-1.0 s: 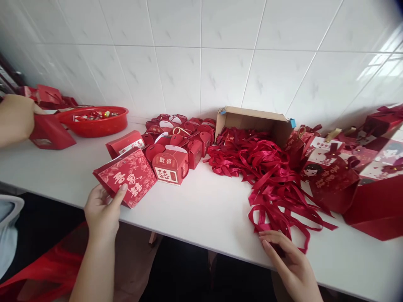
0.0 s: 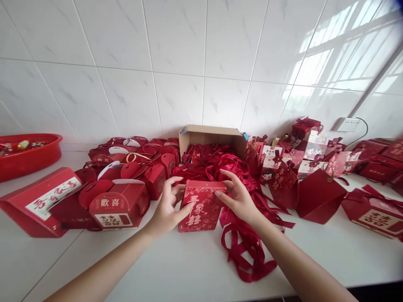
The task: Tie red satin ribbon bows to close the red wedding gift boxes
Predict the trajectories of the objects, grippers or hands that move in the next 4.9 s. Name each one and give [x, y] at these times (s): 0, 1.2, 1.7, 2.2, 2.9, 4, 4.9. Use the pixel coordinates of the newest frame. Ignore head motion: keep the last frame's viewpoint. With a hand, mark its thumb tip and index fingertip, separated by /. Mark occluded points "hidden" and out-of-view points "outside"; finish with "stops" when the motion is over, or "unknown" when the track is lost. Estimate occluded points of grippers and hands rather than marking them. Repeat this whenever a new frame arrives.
red floral gift box with gold characters: [201, 206] [195, 206] [192, 204] [190, 203] [189, 187] hidden [194, 204]
short dark red strap handle: hidden hidden hidden hidden [219, 174] [222, 179] [258, 180]
left hand: [193, 202]/[184, 183] [184, 212]/[190, 205] unknown
right hand: [217, 193]/[219, 171] [212, 154]/[206, 159] [210, 148]/[212, 146] [210, 148]/[208, 149] [219, 174]/[220, 166] [221, 188]/[228, 178] [257, 189]/[268, 182]

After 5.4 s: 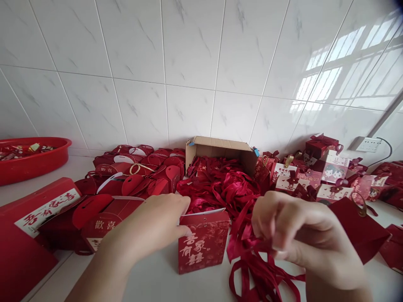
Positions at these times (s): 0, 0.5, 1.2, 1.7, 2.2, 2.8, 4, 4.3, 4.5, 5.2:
red floral gift box with gold characters: [203, 242] [203, 235] [203, 234] [204, 235] [204, 238] [206, 235] [209, 209] [217, 217] [218, 213] [228, 204]
short dark red strap handle: [264, 246] [227, 223] [232, 222] [233, 226] [232, 230] hidden hidden hidden hidden hidden
left hand: [184, 225]/[178, 224] [187, 215]/[186, 215] [189, 218]/[187, 216] [189, 219]/[192, 212] [190, 218]/[192, 218] [196, 214]/[199, 214] [204, 185]/[202, 196] [213, 191]/[209, 206] [214, 191]/[212, 205] [232, 208]/[221, 201]
right hand: [273, 253]/[281, 260] [219, 201]/[221, 203] [226, 210]/[228, 210] [226, 214]/[229, 214] [224, 219]/[227, 218] [224, 215]/[223, 217] [220, 193]/[220, 195] [228, 195]/[228, 195] [229, 197]/[230, 196] [236, 192]/[250, 196]

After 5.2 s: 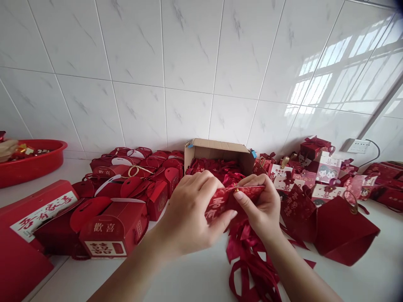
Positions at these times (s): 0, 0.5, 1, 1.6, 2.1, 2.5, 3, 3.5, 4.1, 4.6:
red floral gift box with gold characters: [228, 202] [232, 198] [224, 212] [236, 213] [238, 215] [238, 215] [240, 213] [241, 211] [237, 209] [238, 199]
short dark red strap handle: hidden hidden [203, 190] [214, 211] [214, 213] [215, 214] [215, 219] [214, 219] [220, 234] [227, 235]
left hand: [232, 206]/[221, 200] [204, 190]/[198, 192] [203, 184]/[194, 159] [219, 204]/[226, 207] [222, 207]/[230, 212] [221, 207]/[229, 212] [220, 210]/[227, 216] [223, 211]/[226, 216] [224, 230]/[236, 225] [223, 217]/[246, 225]
right hand: [235, 191]/[248, 194] [239, 192]/[254, 193] [225, 225]/[240, 222] [231, 227]/[247, 222] [232, 226]/[249, 220] [231, 228]/[247, 223] [233, 227]/[250, 222] [237, 227]/[255, 223] [237, 228]/[256, 225] [242, 223]/[254, 205]

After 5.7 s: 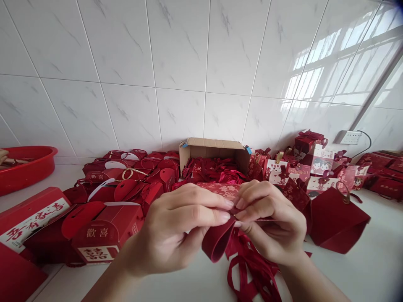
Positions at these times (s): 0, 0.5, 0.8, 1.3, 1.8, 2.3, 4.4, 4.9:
red floral gift box with gold characters: [224, 197] [226, 197] [223, 208] [212, 224] [212, 227] [213, 240] hidden hidden
plain red gift box: [17, 272] [17, 272] [17, 272] [17, 272] [17, 272] [17, 272] [17, 272] outside
short dark red strap handle: [218, 240] [218, 228] [213, 190] [206, 183] [207, 184] [205, 194] hidden hidden
left hand: [214, 222]/[240, 227] [214, 221]/[234, 220] [213, 197]/[213, 186] [211, 184]/[212, 184] [210, 182]/[212, 182] [210, 195]/[212, 198] [86, 259]/[92, 253] unknown
right hand: [236, 219]/[240, 226] [235, 216]/[239, 221] [224, 198]/[229, 197] [214, 198]/[220, 191] [214, 198]/[221, 192] [209, 210]/[217, 207] unknown

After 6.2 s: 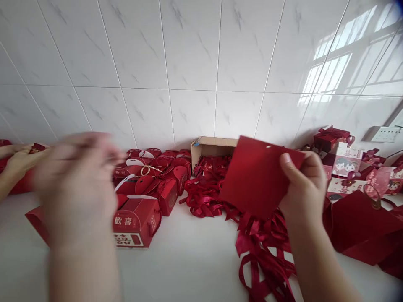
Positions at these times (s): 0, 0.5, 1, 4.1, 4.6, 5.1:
plain red gift box: [259, 178] [308, 167] [291, 172] hidden hidden [149, 179]
right hand: [284, 157]/[293, 164] [346, 153]/[369, 158] [316, 155]/[333, 161] [261, 180]/[258, 179] [229, 185]/[229, 187] [258, 181]/[256, 181]

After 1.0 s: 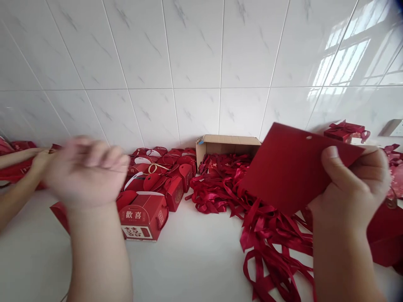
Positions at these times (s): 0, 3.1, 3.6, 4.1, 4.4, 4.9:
plain red gift box: [296, 169] hidden hidden [160, 176] [161, 178] [164, 179]
right hand: [321, 152]/[340, 157] [266, 177]/[262, 176] [233, 182]/[233, 183] [262, 178]/[261, 178] [255, 206]/[262, 211] [245, 196]/[248, 194]

